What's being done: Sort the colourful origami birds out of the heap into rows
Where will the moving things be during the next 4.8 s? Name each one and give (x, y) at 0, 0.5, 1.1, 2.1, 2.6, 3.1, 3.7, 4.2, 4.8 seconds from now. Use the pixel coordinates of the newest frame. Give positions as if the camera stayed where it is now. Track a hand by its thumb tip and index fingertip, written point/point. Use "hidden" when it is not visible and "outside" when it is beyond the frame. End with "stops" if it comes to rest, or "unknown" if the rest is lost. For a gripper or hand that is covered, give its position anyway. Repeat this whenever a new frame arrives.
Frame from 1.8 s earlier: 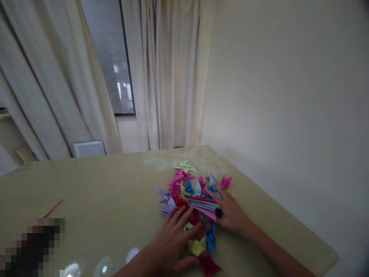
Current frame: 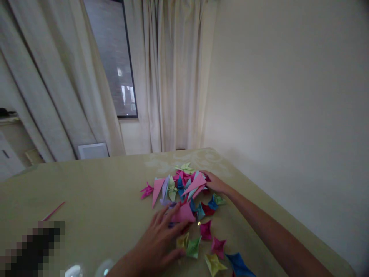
red folded paper triangle: hidden hidden hidden hidden (151, 200) (154, 207) (170, 236) (169, 222) hidden
pink folded paper triangle: (184, 214) (158, 213) hidden hidden hidden hidden hidden (165, 270) (201, 256)
pale green paper pinwheel: (184, 168) (184, 168) (184, 168) (184, 168) (179, 171) (133, 178) stops
left hand: (181, 250)/(187, 219) (191, 230)/(195, 205) (156, 189)/(154, 180) (165, 205)/(172, 190) (139, 202)/(137, 191) (134, 200)/(130, 185) (151, 207)/(151, 193) (140, 227)/(141, 206) (187, 255)/(191, 222)
right hand: (201, 182)/(198, 173) (174, 181)/(168, 175) outside/(203, 248) (178, 177)/(177, 172) (170, 161)/(173, 157) (128, 181)/(129, 179) (191, 246)/(185, 201) (182, 202)/(181, 187) (150, 203)/(149, 184)

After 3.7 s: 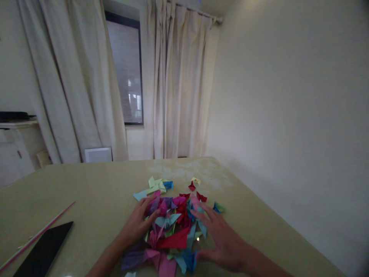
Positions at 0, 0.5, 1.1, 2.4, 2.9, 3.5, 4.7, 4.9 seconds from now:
red folded paper triangle: (175, 241) (173, 227) hidden (187, 221) (176, 214) (171, 215) (166, 214) (167, 214)
pink folded paper triangle: hidden (168, 275) (204, 263) (202, 242) (185, 236) (183, 233) (173, 226) (168, 235)
small green origami bird: hidden hidden hidden hidden (180, 185) (180, 185) (173, 202) (173, 203)
yellow origami bird: (195, 182) (195, 182) (195, 182) (195, 182) (195, 182) (170, 170) (155, 191) (155, 191)
left hand: (156, 211)/(156, 198) (146, 230)/(147, 209) (190, 262)/(194, 229) outside/(221, 269) (171, 238)/(175, 236) outside/(132, 240) (200, 250)/(199, 243) (195, 245)/(196, 240)
right hand: (195, 250)/(190, 206) (186, 208)/(185, 194) (156, 207)/(155, 189) (162, 193)/(160, 181) (176, 224)/(172, 199) (168, 171)/(171, 167) (176, 212)/(170, 200) (179, 213)/(171, 204)

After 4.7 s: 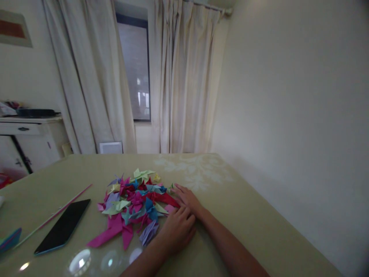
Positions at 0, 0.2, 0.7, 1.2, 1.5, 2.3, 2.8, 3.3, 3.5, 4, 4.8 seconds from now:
red folded paper triangle: (166, 199) (167, 200) (165, 200) (168, 195) (172, 194) (162, 196) (163, 200) (166, 202) (178, 207) (177, 228) (176, 214)
pink folded paper triangle: (171, 209) (167, 217) (163, 221) (162, 221) (162, 219) (162, 216) (163, 220) (164, 224) (160, 220) (171, 230) (175, 233)
left hand: (194, 231)/(193, 225) (190, 227)/(191, 223) (189, 232)/(187, 229) (189, 224)/(189, 226) (192, 224)/(189, 229) (147, 186)/(153, 186) (154, 187)/(154, 190) (154, 187)/(156, 192) (152, 187)/(157, 192) (173, 199)/(180, 196) (172, 199)/(179, 195)
right hand: (175, 198)/(171, 189) (177, 199)/(171, 192) (176, 206)/(177, 204) (180, 198)/(179, 201) (184, 193)/(182, 197) (174, 203)/(175, 204) (175, 200)/(177, 204) (178, 199)/(182, 201) (186, 197)/(189, 199) (169, 214)/(177, 216) (170, 212)/(171, 209)

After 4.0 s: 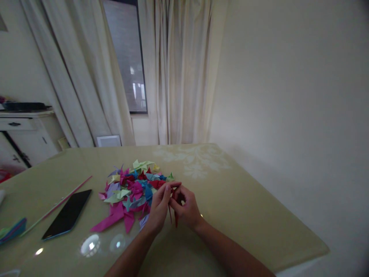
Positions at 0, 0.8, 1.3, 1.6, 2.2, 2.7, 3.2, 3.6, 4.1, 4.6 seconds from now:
red folded paper triangle: (176, 212) (175, 199) (172, 212) (175, 200) (176, 195) (177, 195) (180, 193) (179, 195) (183, 194) (199, 216)
pink folded paper triangle: (171, 213) (174, 216) (177, 218) (179, 220) (180, 220) (180, 219) (186, 220) hidden hidden hidden
left hand: (171, 185)/(178, 183) (171, 186)/(177, 182) (171, 186)/(177, 184) (170, 184)/(174, 182) (167, 183)/(172, 182) (170, 184)/(170, 182) (175, 188)/(174, 184) (172, 186)/(170, 183) (175, 188)/(174, 187) (164, 191)/(169, 190)
right hand: (169, 199)/(176, 201) (169, 198)/(170, 195) (170, 198)/(169, 195) (170, 197)/(170, 195) (172, 200)/(174, 195) (171, 196)/(175, 192) (173, 192)/(178, 190) (173, 194)/(176, 192) (175, 192)/(176, 190) (196, 220)/(192, 217)

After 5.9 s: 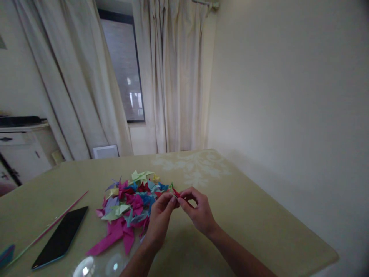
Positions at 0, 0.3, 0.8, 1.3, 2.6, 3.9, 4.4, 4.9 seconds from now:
blue origami bird: hidden hidden hidden hidden hidden (202, 188) (195, 196) (192, 196)
red origami bird: (176, 195) (176, 200) (178, 200) (178, 200) (165, 198) (168, 199) (169, 210) (169, 207)
left hand: (176, 198)/(177, 199) (176, 201)/(177, 199) (178, 202)/(180, 199) (180, 204)/(182, 198) (156, 206)/(159, 208) (164, 209)/(170, 201) (165, 205)/(166, 202) (164, 205)/(165, 201)
right hand: (178, 198)/(179, 199) (180, 206)/(179, 205) (180, 208)/(178, 205) (180, 207)/(178, 205) (192, 249)/(189, 243) (202, 186)/(202, 186) (198, 192)/(196, 192) (196, 196)/(192, 190)

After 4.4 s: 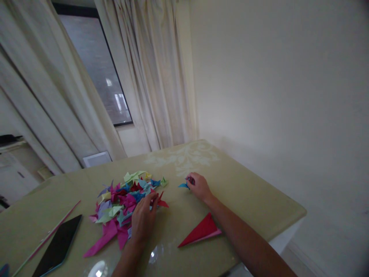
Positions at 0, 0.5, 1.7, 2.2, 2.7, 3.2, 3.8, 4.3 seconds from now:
blue origami bird: (185, 185) (183, 186) (189, 181) (188, 182) (194, 181) (199, 176) stops
red origami bird: (161, 202) (160, 199) (162, 200) (168, 198) (181, 184) (188, 181) stops
small green origami bird: (163, 182) (163, 182) (163, 182) (163, 182) (163, 182) (163, 182) (165, 181) (174, 196)
left hand: (157, 198)/(158, 196) (155, 198)/(156, 194) (158, 200)/(160, 196) (164, 197)/(166, 197) (178, 185)/(179, 185) (183, 183)/(186, 176) (162, 185)/(165, 183) (168, 194)/(174, 195)
right hand: (188, 181)/(186, 181) (187, 184)/(182, 180) (187, 181)/(188, 177) (187, 184)/(185, 180) (194, 176)/(192, 178) (202, 172)/(201, 166) (204, 173)/(204, 174) (204, 176)/(199, 172)

